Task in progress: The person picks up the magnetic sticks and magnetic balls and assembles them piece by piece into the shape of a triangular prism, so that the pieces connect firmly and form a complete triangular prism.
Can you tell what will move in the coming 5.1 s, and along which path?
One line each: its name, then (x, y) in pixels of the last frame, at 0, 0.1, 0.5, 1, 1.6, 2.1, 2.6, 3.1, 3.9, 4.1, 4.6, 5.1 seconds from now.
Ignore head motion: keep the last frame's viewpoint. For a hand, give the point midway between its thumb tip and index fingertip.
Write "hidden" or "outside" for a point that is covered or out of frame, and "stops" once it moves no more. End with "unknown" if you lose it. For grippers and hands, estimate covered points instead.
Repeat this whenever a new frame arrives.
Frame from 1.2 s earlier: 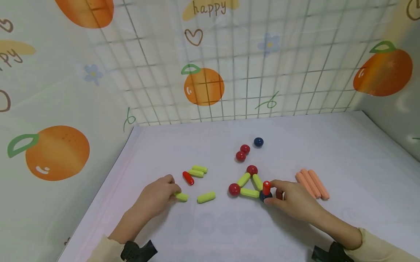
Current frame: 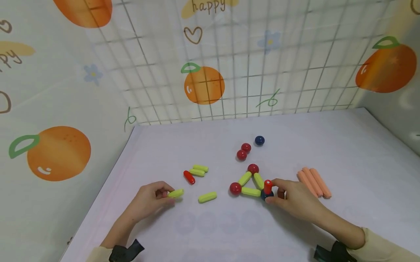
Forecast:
triangular magnetic stick-and-ball assembly: (252, 184) (252, 184) (252, 184) (252, 185) (253, 184) (252, 183) (257, 182) (261, 181) stops
short lime green magnetic stick: (176, 194) (179, 191) (215, 180) (233, 179) (233, 178) (237, 179) (242, 177) (246, 176) stops
left hand: (174, 197) (179, 195) (214, 185) (233, 184) (233, 183) (236, 183) (241, 183) (244, 181) (243, 182) (238, 175) (239, 154) (240, 155)
right hand: (266, 196) (266, 196) (266, 197) (266, 197) (266, 195) (265, 193) (270, 187) (273, 183) (275, 182) (275, 183) stops

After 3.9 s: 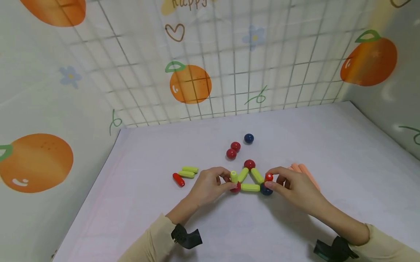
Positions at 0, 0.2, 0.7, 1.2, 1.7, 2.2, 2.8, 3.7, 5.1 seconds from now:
triangular magnetic stick-and-ball assembly: (250, 180) (251, 180) (251, 180) (251, 180) (251, 180) (251, 180) (251, 181) (240, 181) (236, 181)
short lime green magnetic stick: (234, 177) (235, 178) (235, 178) (235, 178) (235, 178) (235, 178) (235, 181) (224, 185) (222, 184)
red magnetic ball: (231, 154) (231, 154) (231, 154) (231, 152) (229, 153) (235, 166) (234, 168) (222, 173) (220, 171)
left hand: (232, 183) (228, 175) (228, 154) (230, 155) (229, 155) (235, 168) (234, 170) (222, 175) (220, 173)
right hand: (264, 181) (264, 182) (265, 184) (265, 184) (266, 185) (265, 186) (266, 190) (257, 188) (249, 143)

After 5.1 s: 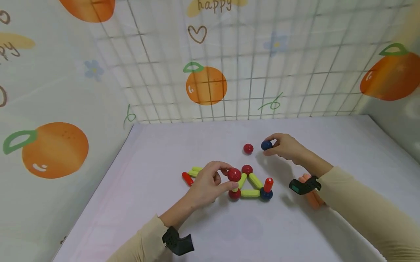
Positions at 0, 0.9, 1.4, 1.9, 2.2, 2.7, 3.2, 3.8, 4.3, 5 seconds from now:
short lime green magnetic stick: (235, 187) (236, 187) (235, 183) (233, 178) stops
red magnetic ball: (234, 175) (236, 173) (234, 169) (233, 164) stops
dark blue magnetic ball: (266, 146) (273, 174) (271, 175) (268, 170) stops
long peach magnetic stick: (310, 198) (310, 198) (310, 198) (310, 198) (310, 198) (310, 198) (310, 198) (319, 192) (314, 194) (276, 190)
left hand: (233, 177) (236, 175) (234, 171) (233, 166) (233, 166) (250, 194) (235, 162) (234, 164) stops
right hand: (262, 148) (268, 177) (267, 180) (266, 177) (265, 173) (269, 172) (290, 176) (316, 202) (317, 201) (278, 196)

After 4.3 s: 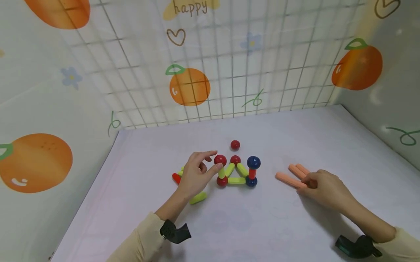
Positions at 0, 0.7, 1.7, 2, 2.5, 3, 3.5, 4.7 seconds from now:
long peach magnetic stick: (291, 181) (256, 180) (241, 173) (238, 172) stops
left hand: (218, 159) (218, 160) (218, 160) (218, 160) (218, 161) (217, 161) (217, 161) (193, 201)
right hand: (299, 188) (263, 187) (248, 181) (250, 180) (245, 178) (246, 175) (250, 164) (252, 164)

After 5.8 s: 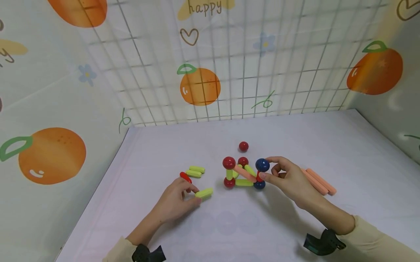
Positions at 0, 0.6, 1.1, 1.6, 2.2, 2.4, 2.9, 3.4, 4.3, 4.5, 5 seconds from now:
short lime green magnetic stick: (229, 175) (229, 175) (229, 175) (229, 175) (229, 175) (229, 175) (229, 175) (229, 175) (230, 176) (231, 179) (241, 187)
short lime green magnetic stick: (204, 193) (218, 167) (242, 155) (248, 157) (246, 158) (246, 158) (246, 158) (247, 161) (246, 163) (245, 163) (251, 164)
red magnetic ball: (228, 163) (228, 163) (228, 163) (228, 163) (228, 163) (228, 163) (228, 163) (228, 163) (229, 163) (230, 167) (240, 175)
dark blue magnetic ball: (262, 165) (263, 165) (263, 165) (263, 165) (262, 165) (262, 165) (263, 165) (263, 165) (262, 163) (260, 159) (260, 155)
left hand: (198, 197) (211, 173) (235, 161) (240, 160) (239, 162) (240, 158) (240, 161) (241, 163) (232, 166) (231, 169) (239, 175)

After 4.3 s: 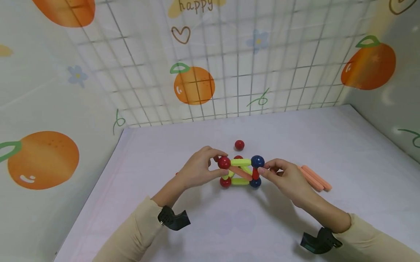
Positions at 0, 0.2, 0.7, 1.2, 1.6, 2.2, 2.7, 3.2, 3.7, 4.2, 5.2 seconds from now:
triangular magnetic stick-and-ball assembly: (240, 174) (239, 174) (243, 177) (247, 174) (248, 174) (253, 172) stops
short lime green magnetic stick: (225, 175) (226, 179) (236, 186) (249, 186) (253, 186) (264, 180) stops
short lime green magnetic stick: (241, 162) (240, 162) (245, 163) (252, 161) (256, 159) (260, 154) stops
red magnetic ball: (224, 162) (224, 167) (235, 175) (249, 174) (254, 174) (265, 169) stops
dark blue magnetic ball: (257, 162) (255, 157) (254, 153) (257, 149) (258, 147) (256, 143) stops
short red magnetic stick: (177, 173) (177, 173) (177, 173) (177, 173) (177, 173) (179, 180) (177, 183) (198, 176) (225, 166) (233, 166) (235, 168)
left hand: (227, 165) (226, 168) (234, 175) (243, 177) (225, 172) (179, 181) (175, 185) (197, 179) (226, 170) (233, 168) (235, 172)
right hand: (258, 169) (257, 167) (255, 168) (251, 176) (250, 175) (262, 169) stops

